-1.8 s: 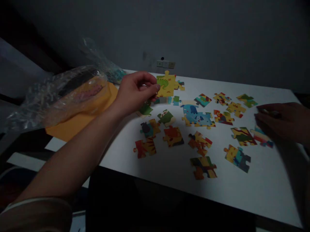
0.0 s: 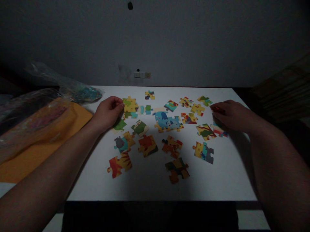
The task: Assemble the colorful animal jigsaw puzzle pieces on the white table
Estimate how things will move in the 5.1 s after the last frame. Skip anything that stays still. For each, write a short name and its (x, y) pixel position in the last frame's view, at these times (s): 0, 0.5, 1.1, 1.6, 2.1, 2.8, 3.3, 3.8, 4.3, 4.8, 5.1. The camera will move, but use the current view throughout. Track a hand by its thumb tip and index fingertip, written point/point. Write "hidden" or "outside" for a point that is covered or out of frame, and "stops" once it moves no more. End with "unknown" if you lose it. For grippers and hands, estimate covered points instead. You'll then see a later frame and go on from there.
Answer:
yellow puzzle piece with light green figure: (129, 105) (134, 104) (135, 106) (141, 111) (141, 123) hidden hidden (140, 132) (144, 155) hidden hidden
teal puzzle piece with dark and red edges: (171, 106) (171, 106) (174, 104) (157, 109) (150, 115) (150, 120) (147, 123) (143, 120) (116, 96) (117, 99) (118, 102)
left hand: (126, 106)/(123, 104) (130, 107)/(126, 105) (132, 107)/(129, 105) (138, 109)/(134, 107) (141, 113)/(140, 109) (145, 126)/(137, 121) (142, 128)/(142, 126) (139, 124)/(134, 125) (113, 100)/(109, 98) (118, 101)/(110, 94) (120, 100)/(113, 93)
right hand: (213, 113)/(210, 109) (206, 109)/(203, 107) (176, 109)/(170, 96) (160, 112)/(164, 113) (152, 122)/(161, 122) (153, 128)/(154, 129) (154, 132)/(158, 131) (149, 137)/(147, 126) (148, 151)/(142, 150) (218, 82)/(209, 83) (221, 96)/(226, 95)

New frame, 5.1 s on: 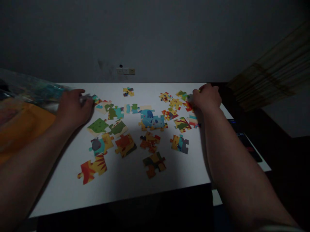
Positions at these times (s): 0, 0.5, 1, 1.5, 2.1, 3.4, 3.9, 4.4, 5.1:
yellow puzzle piece with light green figure: hidden hidden hidden hidden hidden (181, 95) (181, 95) (181, 96) (190, 102)
green and cream puzzle piece with crocodile teeth: (118, 128) (118, 128) (118, 128) (118, 128) (118, 128) (118, 128) (118, 128) (101, 121) (82, 96)
left hand: (94, 99)/(86, 91) (108, 110)/(104, 98) (108, 112)/(104, 99) (113, 121)/(114, 106) (113, 120)/(111, 103) (113, 121)/(112, 105) (114, 135)/(125, 119) (112, 124)/(108, 122) (78, 91)/(75, 83)
right hand: (196, 91)/(200, 90) (195, 96)/(200, 94) (188, 95)/(196, 93) (184, 94)/(184, 89) (184, 92)/(185, 85) (180, 96)/(182, 91) (179, 97)/(182, 95) (180, 97)/(182, 94) (140, 110)/(142, 109)

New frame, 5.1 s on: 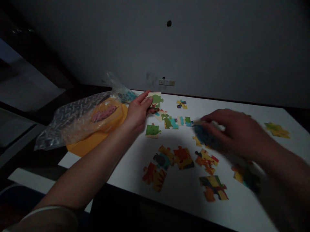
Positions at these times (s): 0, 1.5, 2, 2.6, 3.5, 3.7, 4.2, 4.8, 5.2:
green and cream puzzle piece with crocodile teeth: (155, 101) (175, 112) (175, 113) (176, 113) (170, 114) (162, 117) (154, 122) (152, 128) (150, 127)
green corner puzzle piece: (153, 131) (178, 128) (179, 129) (180, 130) (173, 129) (163, 132) (149, 135) (147, 138) (146, 138)
left hand: (154, 97)/(150, 91) (176, 108)/(166, 108) (177, 110)/(166, 109) (179, 113)/(168, 110) (177, 124)/(171, 117) (165, 123)/(163, 119) (154, 131)/(154, 122) (150, 126)/(149, 123) (146, 128)/(148, 123)
right hand: (205, 124)/(201, 122) (178, 126)/(183, 121) (178, 128)/(183, 121) (179, 128)/(183, 123) (181, 121)/(182, 121) (198, 112)/(195, 117) (189, 122)/(187, 126) (183, 128)/(181, 132) (177, 136)/(176, 140)

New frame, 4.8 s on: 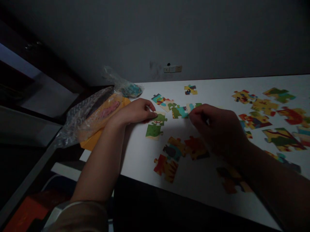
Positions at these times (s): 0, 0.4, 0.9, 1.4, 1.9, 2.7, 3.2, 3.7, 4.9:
green and turquoise puzzle piece: (179, 111) (179, 111) (179, 111) (179, 111) (179, 111) (177, 112) (176, 122) (177, 120) (191, 110)
left hand: (157, 118)/(155, 114) (152, 120)/(154, 115) (147, 122)/(155, 112) (153, 121)/(156, 113) (153, 116)/(158, 114) (154, 105)/(161, 103) (160, 109)/(165, 107) (161, 107)/(167, 104) (169, 117)/(173, 105)
right hand: (193, 116)/(191, 120) (186, 126)/(186, 130) (184, 129)/(184, 133) (185, 128)/(184, 132) (190, 119)/(189, 123) (185, 126)/(177, 118) (186, 126)/(179, 121) (184, 125)/(177, 111) (197, 112)/(197, 106)

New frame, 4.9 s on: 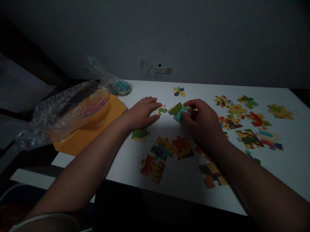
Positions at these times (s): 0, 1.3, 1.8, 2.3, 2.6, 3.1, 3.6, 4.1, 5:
green and turquoise puzzle piece: (179, 111) (185, 105) (180, 108) (175, 112) (174, 114) (176, 107) (180, 106) (185, 124) (187, 106)
cream puzzle piece with pink and green patches: (161, 110) (164, 116) (164, 117) (159, 114) (158, 115) (160, 110) (166, 115) (168, 116) (171, 120)
left hand: (158, 117)/(162, 106) (158, 123)/(169, 107) (166, 124)/(170, 115) (164, 107)/(165, 105) (165, 107)/(165, 104) (166, 108)/(167, 99) (169, 113)/(166, 107) (180, 147)/(172, 143) (177, 123)/(172, 126)
right hand: (184, 114)/(184, 108) (189, 108)/(190, 97) unknown

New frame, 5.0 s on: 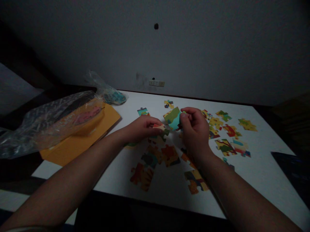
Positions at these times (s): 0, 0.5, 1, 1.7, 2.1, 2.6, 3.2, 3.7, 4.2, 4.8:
teal puzzle piece with dark and red edges: (143, 112) (143, 112) (142, 113) (149, 118) (150, 119) (149, 121) (149, 122) (151, 122) (153, 122) (155, 120)
green and turquoise puzzle piece: (173, 119) (172, 119) (173, 118) (172, 124) (174, 120) (189, 123) (178, 190) (167, 181) stops
left hand: (166, 133)/(162, 135) (165, 132)/(165, 133) (140, 115)/(138, 108) (149, 122)/(147, 112) (150, 124)/(150, 114) (149, 125)/(150, 114) (151, 126)/(153, 113) (152, 126)/(154, 113) (152, 126)/(153, 114) (153, 124)/(151, 112)
right hand: (180, 114)/(181, 112) (179, 114)/(179, 113) (180, 113)/(180, 112) (177, 118)/(172, 116) (181, 116)/(177, 111) (195, 117)/(187, 111) (187, 185)/(181, 181) (177, 175)/(173, 172) (176, 176)/(175, 178) (172, 182)/(171, 185)

